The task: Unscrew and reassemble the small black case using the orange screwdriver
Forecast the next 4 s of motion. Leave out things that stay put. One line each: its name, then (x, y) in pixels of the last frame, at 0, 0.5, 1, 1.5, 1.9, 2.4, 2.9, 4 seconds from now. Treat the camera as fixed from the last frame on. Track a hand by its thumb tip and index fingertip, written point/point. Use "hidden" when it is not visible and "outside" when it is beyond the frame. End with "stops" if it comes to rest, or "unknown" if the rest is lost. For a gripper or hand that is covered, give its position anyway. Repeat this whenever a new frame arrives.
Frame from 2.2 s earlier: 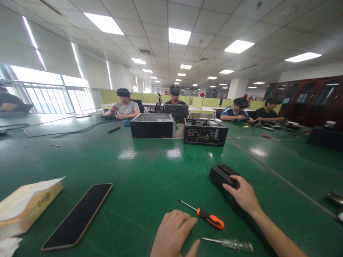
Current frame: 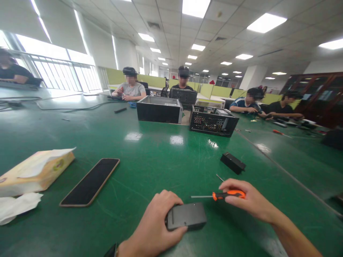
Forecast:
orange and black screwdriver: (222, 195) (229, 196) (229, 197) (219, 188) (224, 189) (213, 198) (215, 201) (215, 208)
right hand: (225, 197)/(222, 194) (228, 192)/(231, 198) (230, 193)/(230, 197) (219, 189)/(217, 185) (224, 183)/(225, 184) (215, 189)/(218, 191) (221, 197)/(222, 197) (211, 209)/(215, 201)

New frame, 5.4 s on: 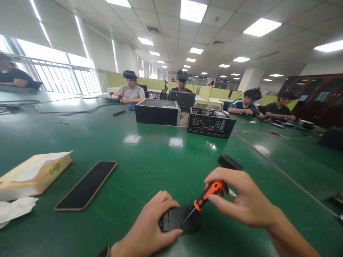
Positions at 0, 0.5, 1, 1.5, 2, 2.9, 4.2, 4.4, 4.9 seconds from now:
orange and black screwdriver: (204, 198) (200, 208) (210, 210) (202, 174) (201, 180) stops
clear-handled tester screwdriver: (230, 191) hidden hidden hidden (229, 191) (218, 215) (212, 209) (215, 200) (223, 208)
left hand: (180, 231)/(182, 214) (179, 231)/(181, 213) (179, 231)/(182, 214) (177, 231)/(181, 213) (176, 231)/(181, 214) (180, 230)/(180, 215) (176, 225)/(179, 210) (175, 227)/(179, 213) (170, 236)/(178, 213)
right hand: (211, 196)/(206, 187) (210, 214)/(196, 198) (211, 209)/(209, 202) (205, 175)/(206, 174) (230, 194)/(233, 192) (224, 216)/(225, 215) (213, 212)/(217, 213) (215, 202)/(216, 200) (187, 243)/(184, 209)

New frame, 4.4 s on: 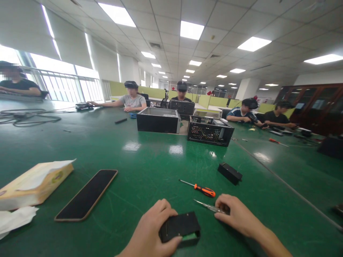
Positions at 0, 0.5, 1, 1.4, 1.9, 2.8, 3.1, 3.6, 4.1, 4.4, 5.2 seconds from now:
orange and black screwdriver: (200, 188) (200, 188) (200, 188) (200, 188) (200, 188) (200, 188) (200, 188) (200, 188) (200, 188) (200, 188) (220, 195)
small black case: (180, 228) (181, 232) (182, 232) (184, 235) (184, 235) (261, 183) (260, 182) (262, 185) stops
small black case: (230, 173) (230, 173) (230, 173) (230, 173) (230, 173) (230, 173) (230, 173) (231, 174) (182, 224) (178, 227) (182, 235)
left hand: (175, 239)/(179, 224) (170, 249)/(178, 224) (182, 245)/(182, 224) (181, 242)/(182, 226) (176, 246)/(180, 226) (173, 225)/(177, 215) (171, 225)/(176, 216) (171, 222)/(176, 213) (178, 240)/(172, 197) (178, 237)/(178, 215) (186, 247)/(180, 226)
right hand: (216, 213)/(217, 210) (188, 256)/(184, 220) (190, 252)/(188, 225) outside/(186, 223) outside/(186, 226) (263, 182)/(270, 186) (255, 176)/(267, 171) (236, 177)/(239, 174) (197, 235)/(192, 211) (204, 208)/(202, 197) (229, 180)/(223, 179)

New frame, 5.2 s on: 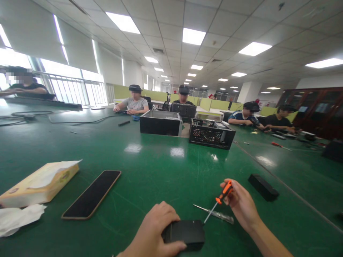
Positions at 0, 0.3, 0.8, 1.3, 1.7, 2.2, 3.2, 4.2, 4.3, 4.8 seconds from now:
orange and black screwdriver: (221, 197) (227, 196) (221, 203) (222, 202) (215, 203) (216, 209) (209, 218) (213, 227) stops
small black case: (184, 234) (188, 239) stops
left hand: (188, 247)/(182, 226) (190, 255)/(185, 232) outside/(184, 231) outside/(184, 231) outside/(183, 232) outside/(183, 231) outside/(185, 233) outside/(183, 233) stops
right hand: (231, 182)/(224, 182) (241, 183)/(234, 179) (236, 188)/(230, 185) (238, 189)/(231, 186) (225, 190)/(217, 185) (220, 203)/(227, 207) (213, 210)/(214, 213) (216, 228)/(232, 227) (217, 227)/(226, 225) (214, 222)/(224, 221)

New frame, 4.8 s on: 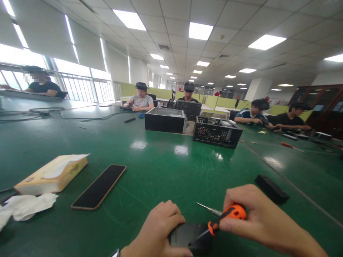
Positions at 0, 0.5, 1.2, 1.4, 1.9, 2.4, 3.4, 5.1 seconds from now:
orange and black screwdriver: (218, 225) (215, 221) (214, 222) (217, 225) (212, 179) (208, 188) stops
clear-handled tester screwdriver: (215, 211) (215, 211) (215, 211) (215, 211) (215, 211) (220, 214) (225, 233) (230, 221)
small black case: (190, 238) (190, 238) (190, 238) (190, 238) (191, 238) (192, 234) (192, 234) (244, 178)
left hand: outside/(186, 229) outside/(186, 229) outside/(186, 229) outside/(185, 229) outside/(186, 229) (196, 256)/(187, 228) (196, 252)/(187, 228) (182, 221)/(183, 211)
right hand: (218, 222)/(229, 221) (220, 214)/(214, 209) (226, 221)/(219, 212) (223, 229)/(228, 225) (217, 178)/(217, 178) (227, 224)/(226, 219) (225, 240)/(227, 238) (272, 191)/(279, 187)

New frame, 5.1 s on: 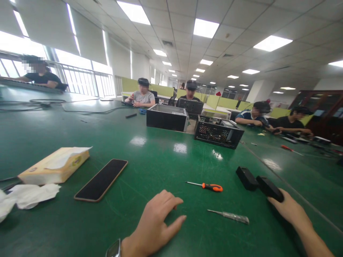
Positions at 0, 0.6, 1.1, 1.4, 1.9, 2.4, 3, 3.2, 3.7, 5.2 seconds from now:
orange and black screwdriver: (208, 186) (208, 186) (208, 185) (217, 181) (227, 202) (225, 200) (212, 193) (213, 197) (214, 199) (210, 203)
small black case: (270, 188) (189, 222) (189, 222) (190, 223) (189, 223) stops
left hand: (183, 215)/(184, 206) (193, 247)/(192, 208) (187, 231)/(188, 214) (187, 232)/(188, 217) (189, 231)/(188, 218) (190, 233)/(188, 217) (193, 236)/(186, 218) (194, 237)/(185, 217) (195, 243)/(184, 216) (189, 237)/(184, 219)
right hand: (270, 191)/(277, 188) (199, 241)/(193, 211) (217, 193)/(212, 183) (227, 184)/(222, 185) (241, 189)/(234, 191) (239, 191)/(232, 192) (211, 187)/(217, 190) (220, 194)/(209, 185) (216, 190)/(211, 179) (210, 188)/(215, 198)

